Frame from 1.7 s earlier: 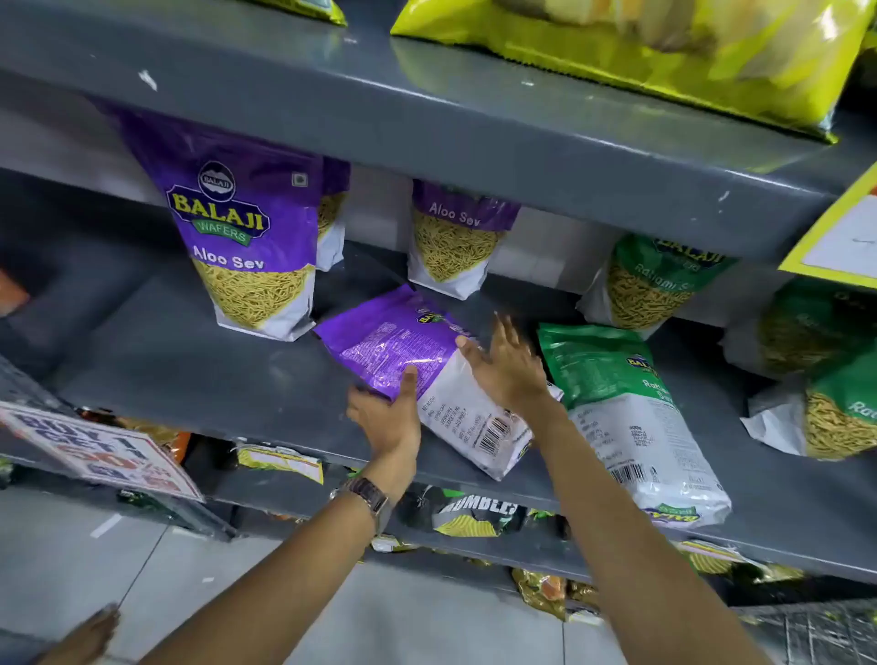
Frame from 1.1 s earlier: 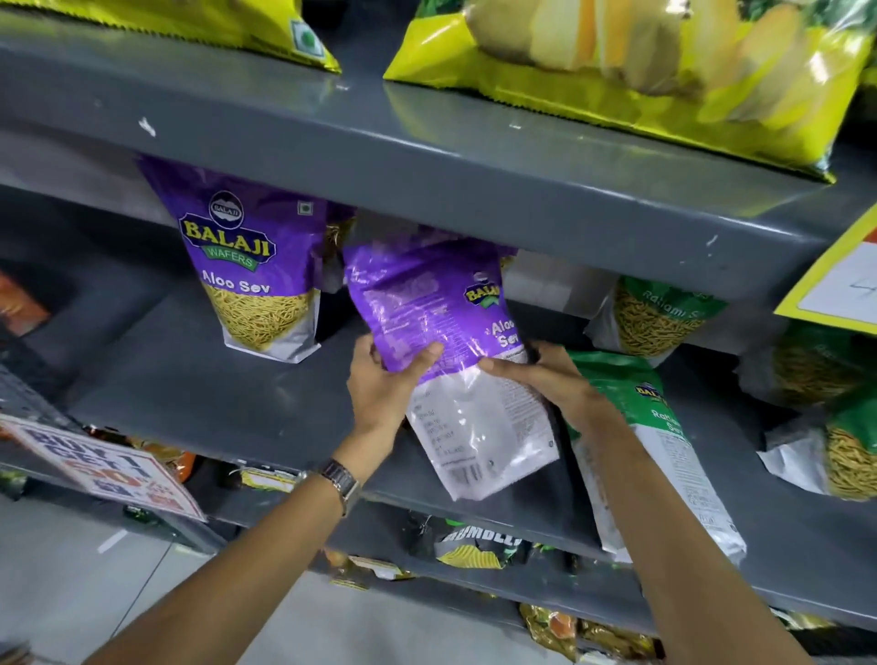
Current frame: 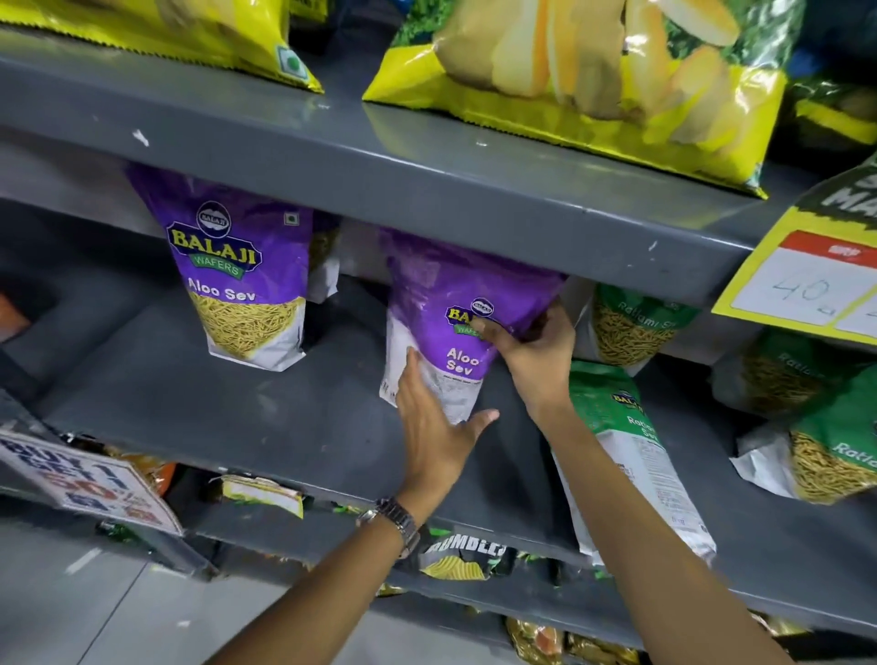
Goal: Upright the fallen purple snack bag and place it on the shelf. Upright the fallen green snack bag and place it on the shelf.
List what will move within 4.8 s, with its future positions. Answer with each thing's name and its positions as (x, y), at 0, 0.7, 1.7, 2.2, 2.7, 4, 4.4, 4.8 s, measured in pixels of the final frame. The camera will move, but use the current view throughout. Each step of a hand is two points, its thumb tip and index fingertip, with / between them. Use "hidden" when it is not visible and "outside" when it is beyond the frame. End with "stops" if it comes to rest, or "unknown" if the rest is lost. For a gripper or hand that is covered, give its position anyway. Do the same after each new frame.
purple Balaji Aloo Sev bag: (456, 322) (441, 323) (438, 326) (436, 323) (436, 334) stops
green Balaji Ratlami Sev bag: (637, 459) (637, 459) (637, 459) (637, 459) (637, 459) (721, 408) (745, 414) (785, 419)
left hand: (502, 412)/(416, 350) (451, 375)/(407, 333) (410, 383)/(395, 327) (408, 377)/(393, 327) (511, 451)/(488, 417) (622, 434)/(587, 356) (671, 470)/(612, 426) (734, 487)/(645, 395)
right hand: (472, 323)/(510, 301) (479, 305)/(510, 282) (466, 335)/(490, 321) (468, 333)/(490, 321) (624, 373)/(654, 374) (681, 438)/(705, 409) (736, 394)/(758, 374) (729, 417)/(754, 393)

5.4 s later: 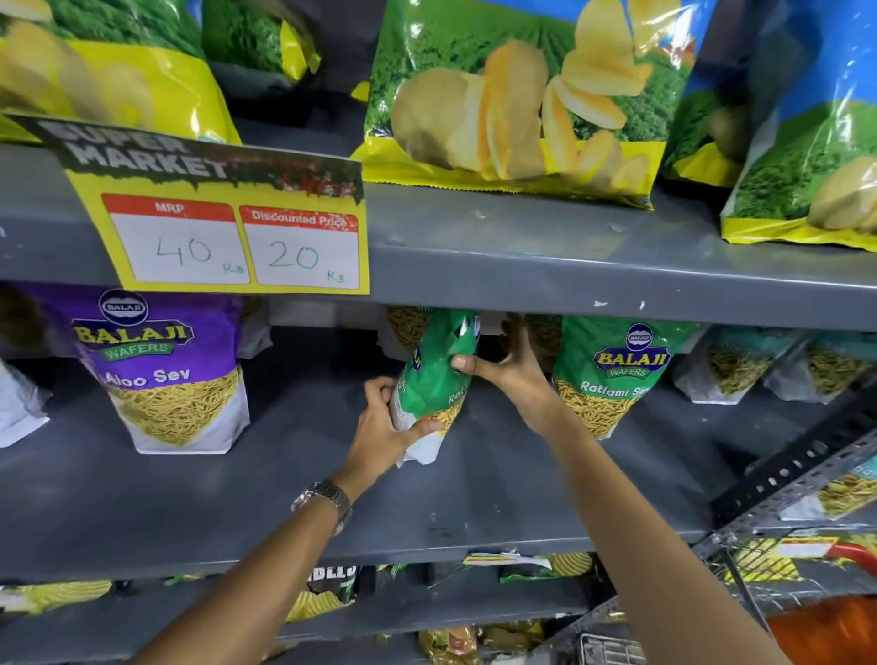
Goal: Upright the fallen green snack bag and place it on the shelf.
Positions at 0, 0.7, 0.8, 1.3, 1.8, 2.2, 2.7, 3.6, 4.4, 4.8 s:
green Balaji Ratlami Sev bag: (436, 381) (430, 371) (428, 371) (428, 372) (431, 373) (444, 367) (444, 367) (444, 367) (444, 367) (438, 363)
green Balaji Ratlami Sev bag: (617, 373) (617, 373) (617, 373) (617, 373) (617, 373) (617, 373) (607, 375) (671, 439) (677, 444) (677, 444)
left hand: (443, 426)/(399, 386) (424, 421)/(395, 371) (429, 412)/(400, 366) (423, 401)/(396, 368) (432, 400)/(396, 370) (559, 431)/(528, 395) (580, 364)/(573, 382) (619, 448)/(600, 457) (407, 400)/(373, 392) (387, 371)/(398, 377)
right hand: (452, 363)/(489, 310) (466, 363)/(492, 339) (467, 364)/(490, 343) (468, 368)/(487, 356) (471, 371)/(485, 355) (638, 384)/(679, 386) (632, 401)/(637, 379) (689, 480)/(693, 457) (495, 451)/(511, 426) (484, 392)/(478, 371)

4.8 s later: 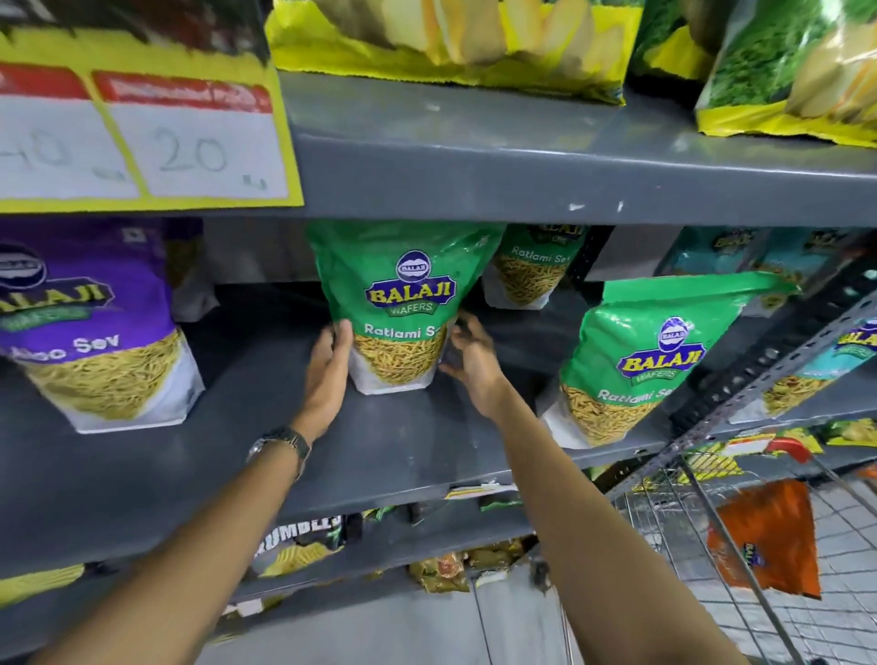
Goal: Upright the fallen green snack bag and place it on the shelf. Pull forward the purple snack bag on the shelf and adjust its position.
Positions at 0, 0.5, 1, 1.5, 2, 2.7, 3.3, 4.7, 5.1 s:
purple Balaji Aloo Sev bag: (82, 329) (82, 329) (82, 329) (82, 329) (82, 329) (100, 306) (35, 359) outside outside
green Balaji Ratlami Sev bag: (403, 304) (432, 339) (457, 378) (460, 373) (474, 379) stops
left hand: (349, 319)/(362, 324) (363, 364)/(378, 366) (376, 405)/(382, 414) (367, 412)/(383, 406) (192, 413)/(184, 403) outside/(55, 326) outside outside outside
right hand: (453, 332)/(445, 311) (485, 367)/(475, 362) (507, 408)/(493, 406) (508, 406)/(494, 400) (309, 431)/(324, 409) (191, 310)/(168, 319) (173, 359)/(120, 373) outside outside

